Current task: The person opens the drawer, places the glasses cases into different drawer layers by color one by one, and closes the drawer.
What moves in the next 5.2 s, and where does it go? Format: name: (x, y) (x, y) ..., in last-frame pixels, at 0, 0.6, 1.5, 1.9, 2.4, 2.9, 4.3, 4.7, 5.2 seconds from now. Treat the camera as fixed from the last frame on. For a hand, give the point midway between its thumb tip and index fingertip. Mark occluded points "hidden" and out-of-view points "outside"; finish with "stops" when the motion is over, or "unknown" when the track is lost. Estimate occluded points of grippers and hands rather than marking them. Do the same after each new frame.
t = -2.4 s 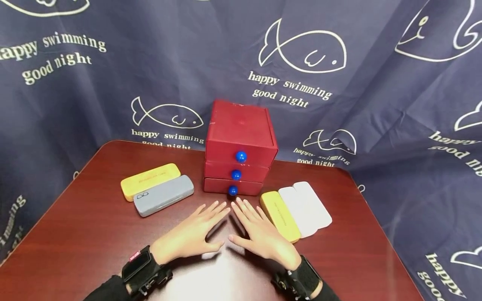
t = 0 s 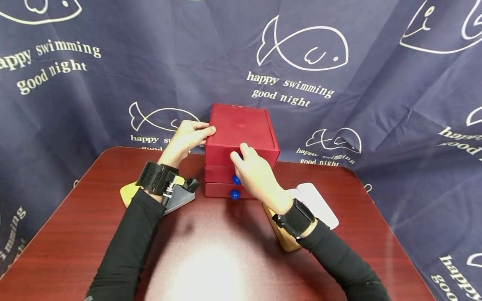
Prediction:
red drawer with blue knob: (242, 157) (244, 166) (244, 174) (243, 180) stops
right hand: (233, 159) (236, 176) (237, 197) (238, 211) (239, 218) (234, 219) (312, 191) (313, 200) (313, 199)

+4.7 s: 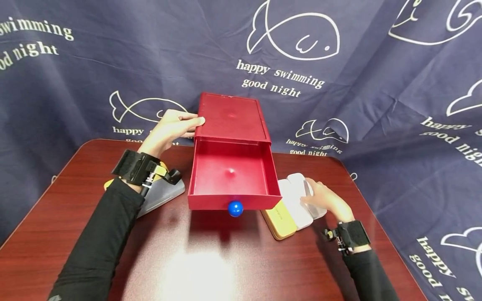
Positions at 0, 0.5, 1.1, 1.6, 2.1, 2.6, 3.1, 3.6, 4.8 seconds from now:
white glasses case: (307, 196) (308, 195) (307, 194) (307, 192) (308, 190) (313, 187) (323, 162) (327, 122) (228, 118)
right hand: (303, 192) (303, 191) (305, 192) (304, 191) (304, 188) (308, 187) (320, 159) (321, 125) (230, 127)

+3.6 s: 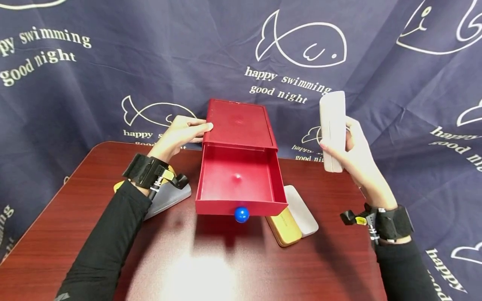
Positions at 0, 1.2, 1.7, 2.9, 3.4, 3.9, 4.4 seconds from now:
white glasses case: (333, 132) (242, 127) (243, 159) (240, 167) (238, 167) (235, 163) (236, 160)
right hand: (328, 132) (238, 133) (236, 162) (236, 172) (238, 175) (237, 174) (238, 164)

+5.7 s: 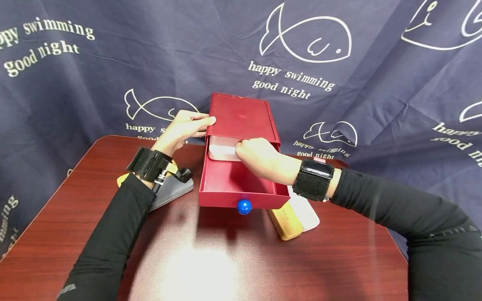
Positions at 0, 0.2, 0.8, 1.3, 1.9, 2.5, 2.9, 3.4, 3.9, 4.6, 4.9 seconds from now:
right hand: (242, 155) (246, 157) (272, 148) (308, 151) (299, 184) (295, 197) stops

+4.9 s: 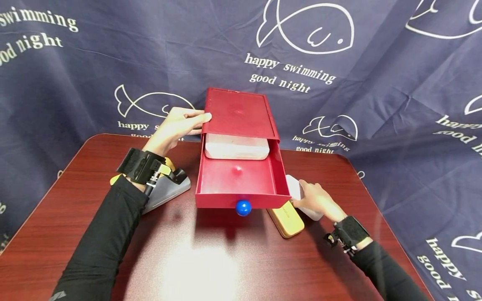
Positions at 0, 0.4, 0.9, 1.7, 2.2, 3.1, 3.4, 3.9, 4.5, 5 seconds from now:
white glasses case: (304, 197) (305, 196) (307, 195) (323, 172) (341, 148) (322, 111) (290, 114) (257, 124) (240, 146) (242, 161)
right hand: (294, 196) (296, 195) (298, 195) (315, 166) (333, 140) (313, 107) (284, 112) (250, 125) (232, 147) (230, 163)

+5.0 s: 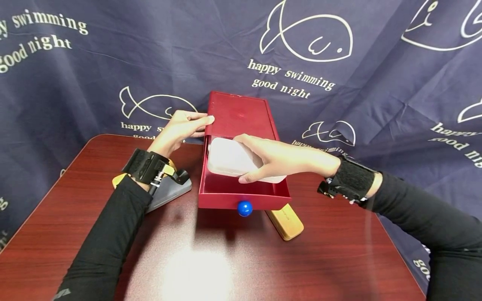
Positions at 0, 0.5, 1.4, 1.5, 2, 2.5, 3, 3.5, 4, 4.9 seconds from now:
white glasses case: (246, 161) (249, 167) (252, 170) (251, 170) (247, 171) (245, 171) (242, 173) stops
right hand: (233, 164) (235, 169) (242, 174) (241, 174) (236, 177) stops

